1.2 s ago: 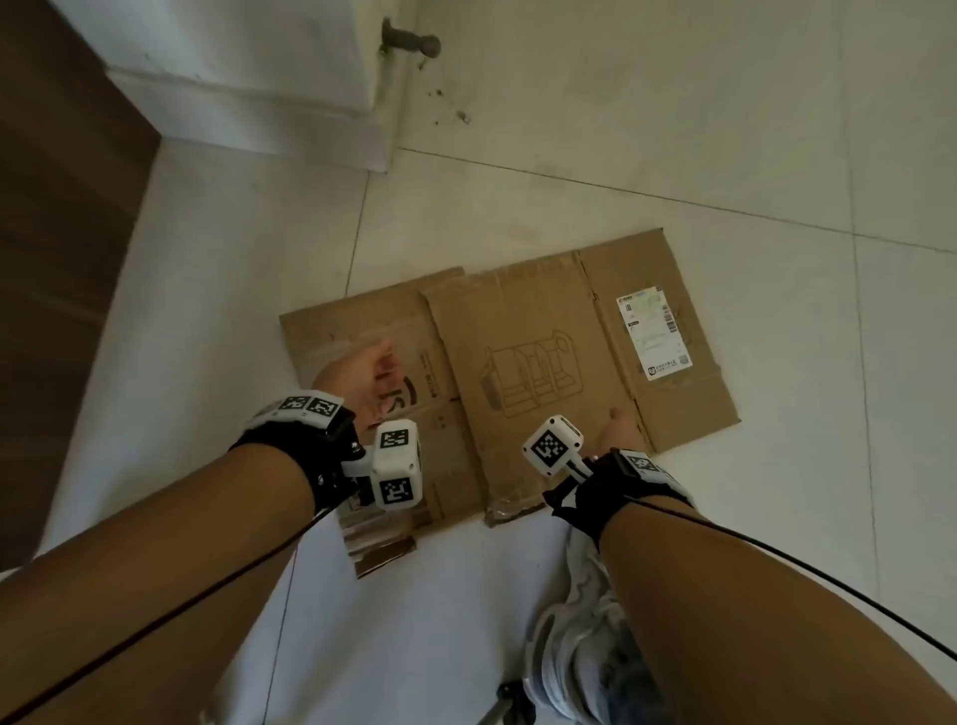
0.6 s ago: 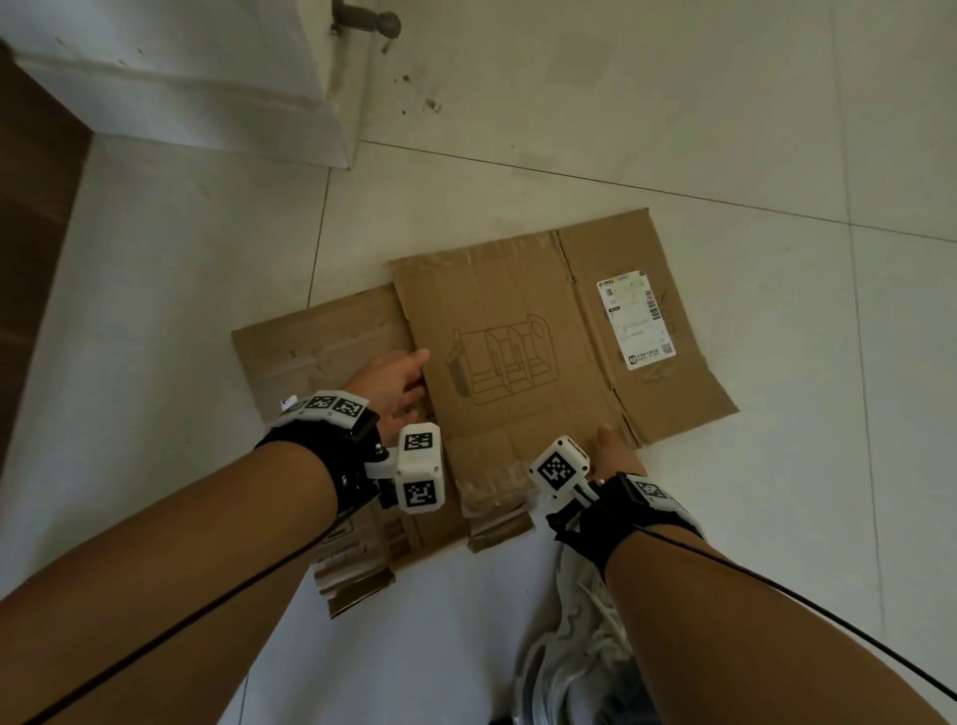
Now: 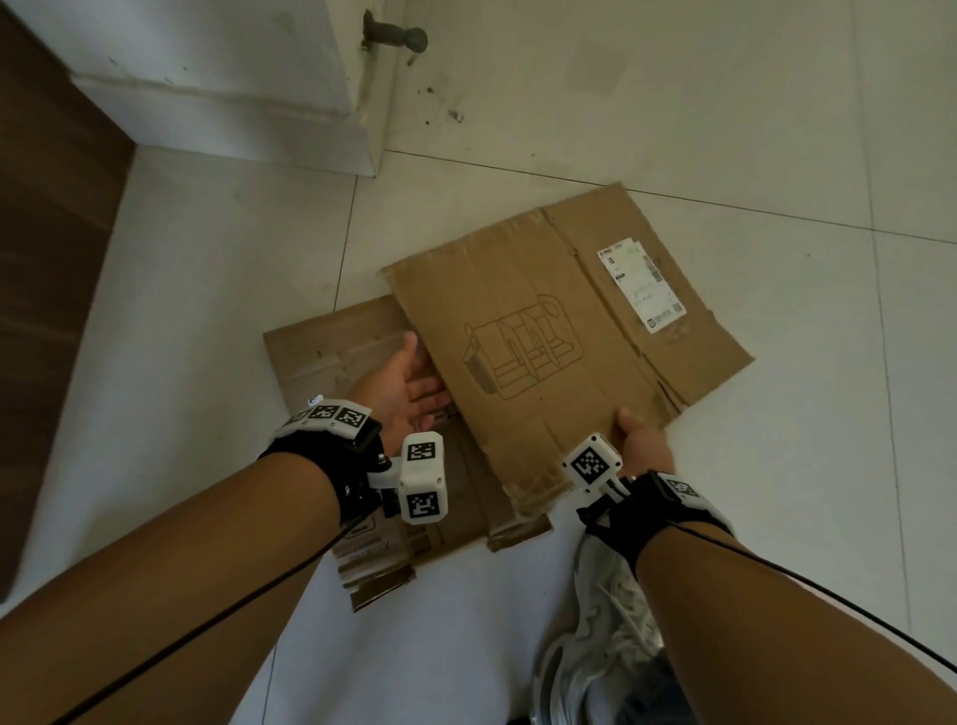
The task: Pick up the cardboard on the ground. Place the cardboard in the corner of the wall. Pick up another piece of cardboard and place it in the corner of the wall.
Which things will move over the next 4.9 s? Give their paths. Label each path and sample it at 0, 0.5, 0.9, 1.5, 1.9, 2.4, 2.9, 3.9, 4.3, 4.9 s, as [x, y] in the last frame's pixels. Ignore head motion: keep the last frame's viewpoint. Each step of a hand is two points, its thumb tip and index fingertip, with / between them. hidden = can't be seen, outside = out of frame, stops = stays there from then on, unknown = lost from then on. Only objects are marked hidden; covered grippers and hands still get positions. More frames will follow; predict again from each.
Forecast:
flattened cardboard with white shipping label: [561, 341] [465, 393] [431, 445] [420, 441] [421, 435] [332, 366] [220, 304] [211, 305] stops
flattened cardboard with SF logo: [404, 445] [404, 445] [404, 445] [404, 445] [404, 445] [404, 445] [404, 445] [382, 436] [396, 439] [404, 459]
left hand: [415, 334]/[438, 354] [280, 359]/[292, 375] [314, 477]/[296, 451] [340, 467]/[326, 466] [328, 456]/[323, 457] [208, 363]/[183, 357] [104, 276]/[100, 278] [322, 434]/[332, 453] [313, 428]/[326, 448] [315, 403]/[320, 384]
right hand: [612, 423]/[631, 419] [585, 375]/[580, 348] [536, 387]/[544, 363] [501, 414]/[530, 406] [500, 414]/[517, 407] [430, 355]/[443, 332] [309, 304]/[336, 288] [469, 403]/[495, 411] [494, 394]/[497, 382] [545, 373]/[532, 337]

